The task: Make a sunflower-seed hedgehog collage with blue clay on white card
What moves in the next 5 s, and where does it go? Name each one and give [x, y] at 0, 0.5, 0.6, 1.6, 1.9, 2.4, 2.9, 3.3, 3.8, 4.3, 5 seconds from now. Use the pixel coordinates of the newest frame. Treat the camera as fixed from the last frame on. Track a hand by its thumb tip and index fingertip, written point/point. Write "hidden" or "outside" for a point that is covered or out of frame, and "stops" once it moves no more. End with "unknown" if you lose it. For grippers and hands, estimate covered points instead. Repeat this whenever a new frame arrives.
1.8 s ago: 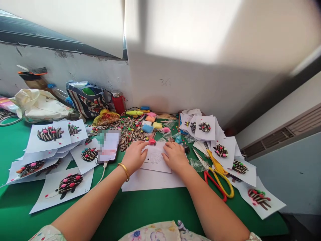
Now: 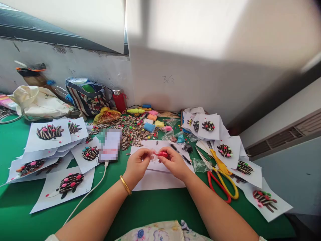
red clay in clear wrapper: [162, 155] [162, 155] [162, 155] [163, 155] [170, 147] [169, 143] stops
white card with hedgehog outline: [157, 165] [157, 165] [157, 165] [157, 165] [157, 165] [157, 165] [155, 159] [154, 157] stops
tiny red clay bit: hidden hidden hidden hidden [150, 153] [149, 152] hidden hidden hidden hidden [146, 147]
left hand: [151, 155]/[152, 156] [157, 158]/[156, 157] [157, 158]/[156, 158] [153, 156]/[154, 158] [150, 152]/[149, 152] [150, 152]/[149, 151] [145, 147]/[145, 150] [142, 144]/[144, 149] [143, 145]/[143, 150] [146, 148]/[145, 151] [142, 144]/[146, 148]
right hand: [158, 157]/[159, 154] [158, 157]/[158, 156] [158, 157]/[158, 157] [160, 156]/[160, 156] [168, 148]/[166, 146] [171, 153]/[164, 145] [162, 162]/[159, 153] [159, 171]/[157, 150] [160, 167]/[159, 148] stops

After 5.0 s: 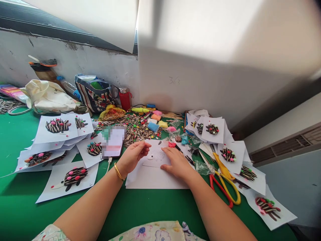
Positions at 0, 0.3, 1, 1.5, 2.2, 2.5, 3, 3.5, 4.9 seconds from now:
tiny red clay bit: [150, 146] [149, 144] hidden hidden [148, 157] [148, 158] stops
left hand: [146, 142]/[150, 146] [149, 145]/[149, 146] [147, 155]/[149, 156] [147, 156]/[149, 157] [144, 156]/[148, 158] [143, 157]/[149, 158] [146, 156]/[150, 156] [151, 160]/[154, 157] [154, 162]/[157, 148]

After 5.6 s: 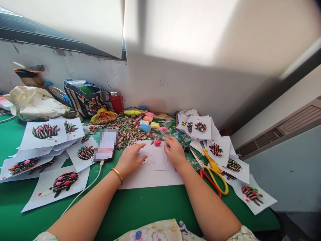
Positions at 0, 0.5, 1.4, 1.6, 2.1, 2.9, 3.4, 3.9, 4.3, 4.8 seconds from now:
blue clay in clear wrapper: [176, 138] [176, 138] [176, 138] [176, 138] [167, 143] [150, 154] [153, 153] [153, 154] [151, 154] [153, 158]
dark brown clay in clear wrapper: [186, 147] [176, 148] [154, 151] [155, 155] [171, 145] stops
left hand: [146, 157]/[146, 146] [149, 169]/[151, 147] [146, 152]/[145, 148] [149, 155]/[149, 152] [146, 149]/[145, 147] [144, 149]/[146, 147] [146, 152]/[143, 152] [144, 152]/[149, 150] [144, 153]/[150, 151] [145, 156]/[153, 155]
right hand: [166, 145]/[163, 140] [165, 143]/[168, 137] [156, 149]/[153, 148] [156, 153]/[154, 153] [175, 139]/[175, 141] [153, 156]/[150, 153] [156, 154]/[155, 148] [151, 159]/[150, 150] [153, 156]/[150, 156] [152, 163]/[151, 164]

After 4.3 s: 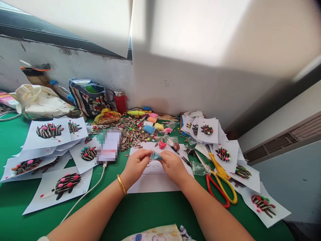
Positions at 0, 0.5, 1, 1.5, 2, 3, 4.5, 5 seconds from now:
left hand: [149, 155]/[154, 154] [150, 159]/[158, 159] [150, 157]/[155, 155] [155, 159]/[156, 155] [155, 162]/[154, 159] [155, 161]/[151, 159] [150, 155]/[149, 153] [150, 154]/[150, 153]
right hand: [158, 159]/[155, 159] [157, 167]/[156, 167] [156, 163]/[156, 159] [159, 160]/[160, 164] [156, 164]/[160, 165] [159, 160]/[157, 162] [162, 154]/[159, 158] [162, 155]/[159, 158]

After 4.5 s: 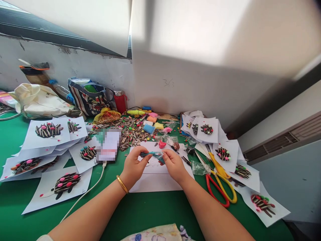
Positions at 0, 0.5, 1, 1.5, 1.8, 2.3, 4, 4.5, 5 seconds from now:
blue clay in clear wrapper: [160, 157] [160, 156] [157, 158] [155, 158] [153, 156] [156, 164] [171, 144] stops
left hand: [150, 154]/[149, 152] [149, 154]/[150, 152] [151, 155]/[152, 154] [147, 155]/[150, 155] [144, 152]/[146, 149] [146, 154]/[151, 151] [134, 148]/[146, 140] [123, 143]/[147, 143] unknown
right hand: [162, 153]/[159, 157] [162, 154]/[159, 157] [159, 157]/[156, 159] [155, 160]/[155, 156] [154, 157]/[154, 153] [160, 163]/[159, 156] [114, 184]/[121, 155] [128, 173]/[131, 148] [121, 165]/[125, 139]

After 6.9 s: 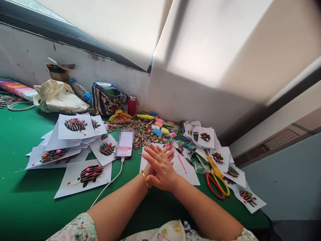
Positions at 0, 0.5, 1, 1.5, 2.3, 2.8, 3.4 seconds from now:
blue clay ball: hidden hidden hidden [168, 156] [170, 154] [174, 151] [170, 154]
right hand: [147, 179]/[143, 154] [157, 173]/[154, 153] [159, 161]/[159, 144] [165, 161]/[163, 152] [172, 158]/[169, 150] [176, 153]/[175, 146] [172, 157]/[170, 151]

